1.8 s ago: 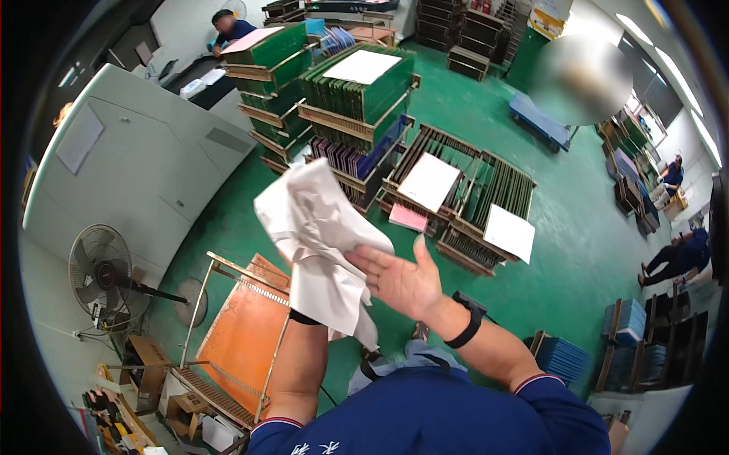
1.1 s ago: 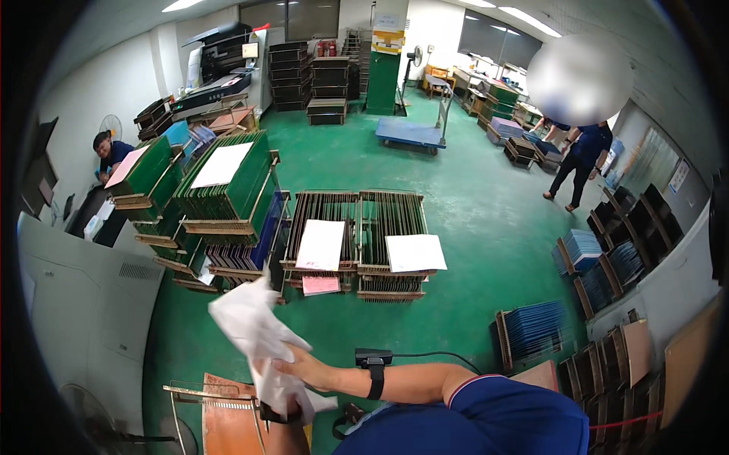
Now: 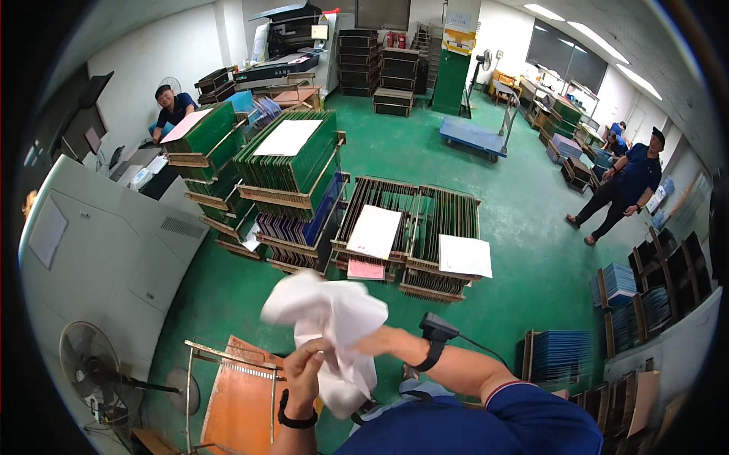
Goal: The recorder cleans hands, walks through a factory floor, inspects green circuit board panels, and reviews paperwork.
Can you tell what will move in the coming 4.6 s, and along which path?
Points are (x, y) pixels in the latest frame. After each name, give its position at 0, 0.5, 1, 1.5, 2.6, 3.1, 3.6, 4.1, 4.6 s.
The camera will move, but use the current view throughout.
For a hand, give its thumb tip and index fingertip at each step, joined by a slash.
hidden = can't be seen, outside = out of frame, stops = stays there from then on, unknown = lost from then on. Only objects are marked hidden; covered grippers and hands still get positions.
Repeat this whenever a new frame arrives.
white wiping paper: (333, 326) (314, 328) (293, 331) (289, 314) (303, 315) (292, 325) (241, 359) (266, 346) (317, 307)
left hand: (326, 361)/(328, 347) (341, 349)/(338, 328) (347, 349)/(332, 325) (328, 349)/(325, 335) (341, 330)/(324, 302) (289, 336)/(298, 323) (222, 365)/(229, 351) (277, 366)/(260, 346) (332, 360)/(307, 332)
right hand: (332, 349)/(320, 327) (318, 342)/(318, 331) (319, 329)/(315, 307) (318, 287)/(313, 297) (321, 304)/(319, 284) (298, 351)/(280, 333) (294, 353)/(284, 332) (274, 380)/(263, 337) (325, 318)/(318, 303)

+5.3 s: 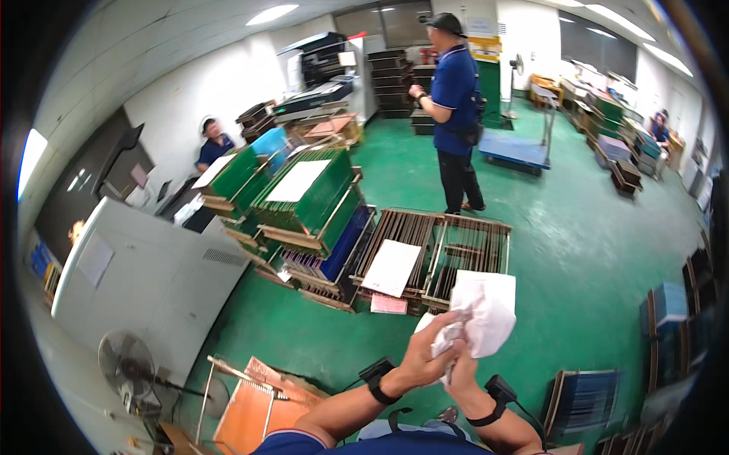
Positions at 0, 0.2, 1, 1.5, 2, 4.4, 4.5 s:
white wiping paper: (476, 321) (505, 315) (553, 245) (533, 244) (474, 206) hidden hidden
left hand: (461, 344)/(460, 315) (488, 317)/(490, 299) (542, 268)/(538, 238) (514, 246)/(512, 231) (447, 220)/(472, 210) (441, 214)/(459, 217) (441, 213)/(458, 216)
right hand: (461, 337)/(453, 318) (485, 326)/(478, 308) (543, 272)/(536, 262) (518, 249)/(513, 241) (483, 266)/(483, 254) (517, 279)/(511, 275) (516, 278)/(509, 274)

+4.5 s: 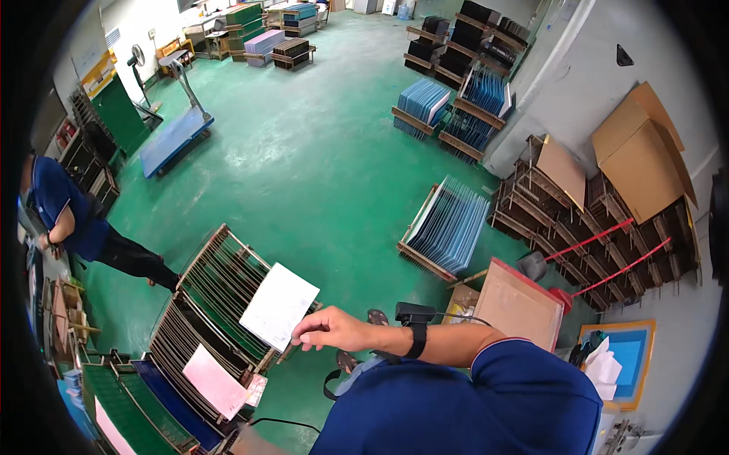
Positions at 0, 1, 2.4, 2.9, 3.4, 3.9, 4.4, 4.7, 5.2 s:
white wiping paper: hidden (242, 341) (341, 219) (366, 136) (337, 92) (288, 77) (271, 54) (296, 38) (310, 31)
left hand: (189, 406)/(195, 376) (236, 324)/(246, 308) (327, 193)/(316, 177) (346, 110)/(353, 109) (323, 82)/(320, 76) (294, 82)/(292, 73) (285, 59)/(284, 56) (302, 51)/(303, 49) (312, 41)/(320, 40)
right hand: (303, 339)/(293, 337) (273, 397)/(211, 346) (320, 202)/(319, 195) (352, 125)/(350, 118) (334, 78)/(334, 81) (281, 71)/(280, 71) (296, 32)/(298, 22) (297, 30)/(293, 25) (304, 23)/(302, 21)

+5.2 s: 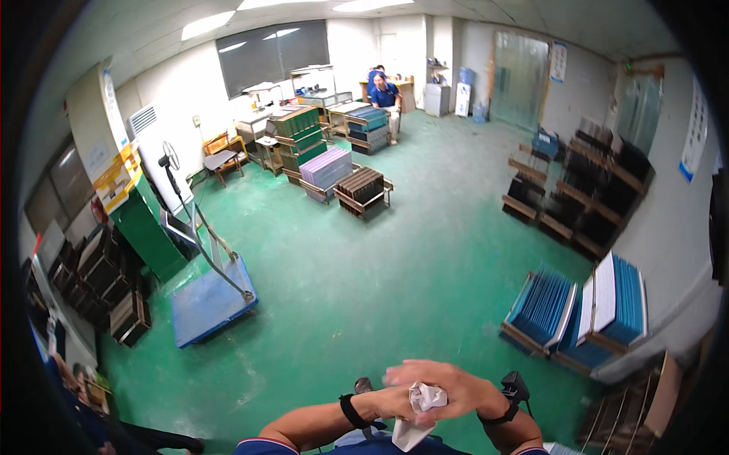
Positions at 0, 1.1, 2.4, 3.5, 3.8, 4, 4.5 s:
white wiping paper: (423, 404) (343, 220) (333, 149) (297, 133) (294, 134) (289, 130) (289, 125)
left hand: (426, 423)/(442, 399) (347, 231)/(355, 228) (343, 158)/(341, 159) (304, 139)/(305, 139) (301, 141)/(302, 139) (295, 136)/(296, 134) (282, 131)/(284, 133)
right hand: (410, 411)/(405, 390) (331, 211)/(338, 213) (322, 143)/(326, 148) (294, 128)/(290, 128) (287, 130)/(289, 130) stops

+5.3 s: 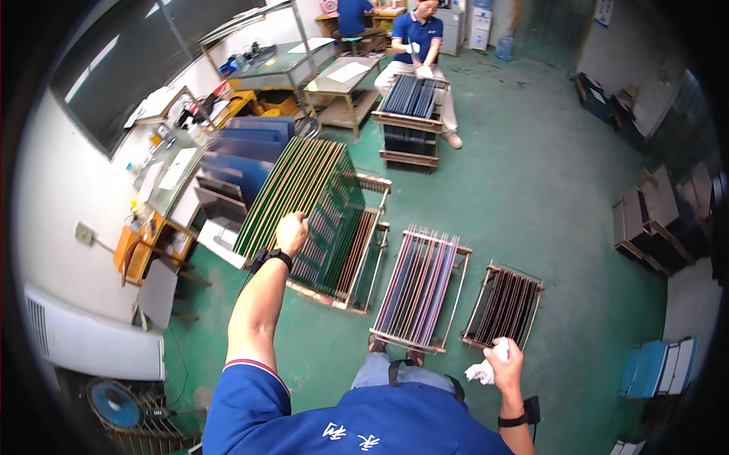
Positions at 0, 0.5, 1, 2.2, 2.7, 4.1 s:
white wiping paper: (490, 363) (474, 362) (468, 368) (470, 312) (526, 335) (541, 324)
green circuit board panel: (327, 216) (336, 212) (332, 215) (344, 201) (419, 229) (423, 246)
left hand: (310, 220)/(306, 220) (317, 213)/(309, 217) (311, 209)/(304, 211) (207, 213)/(211, 227) (286, 221)/(292, 231) (311, 219)/(314, 232)
right hand: (487, 353)/(495, 345) (472, 350)/(481, 344) (466, 355)/(475, 350) (460, 300)/(457, 283) (526, 321)/(529, 285) (541, 308)/(539, 287)

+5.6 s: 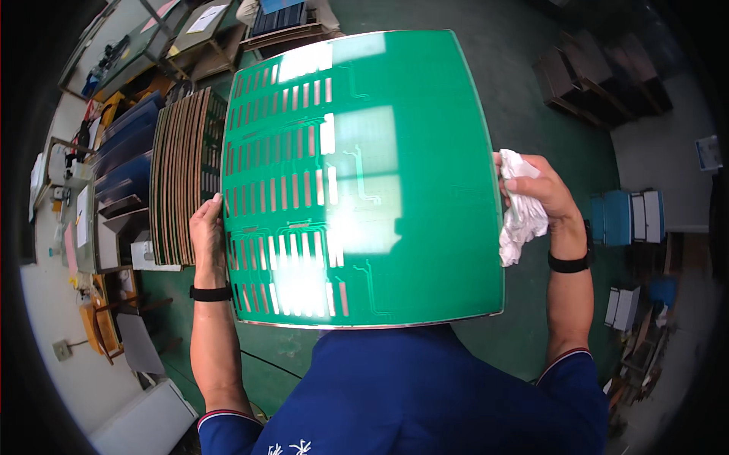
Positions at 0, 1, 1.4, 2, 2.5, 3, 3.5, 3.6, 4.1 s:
white wiping paper: (521, 210) (518, 205) (520, 205) (518, 204) (516, 203) (513, 206) (516, 202) (517, 204) (530, 185)
green circuit board panel: (355, 182) (341, 164) (327, 136) (323, 129) (327, 115) (331, 123) (328, 157) (329, 161) (346, 150)
left hand: (218, 194)/(226, 200) (208, 196)/(218, 209) (200, 202)/(211, 221) (193, 203)/(208, 223) (192, 207)/(205, 224) (188, 203)/(199, 222) (191, 184)/(202, 205) (195, 185)/(208, 204) (206, 176)/(221, 193)
right hand: (512, 183)/(493, 167) (509, 189)/(488, 164) (513, 190)/(503, 177) (514, 187)/(505, 175) (512, 186)/(502, 173) (508, 188)/(500, 177) (513, 183)/(501, 169) (513, 183)/(502, 169) (517, 173)/(512, 158)

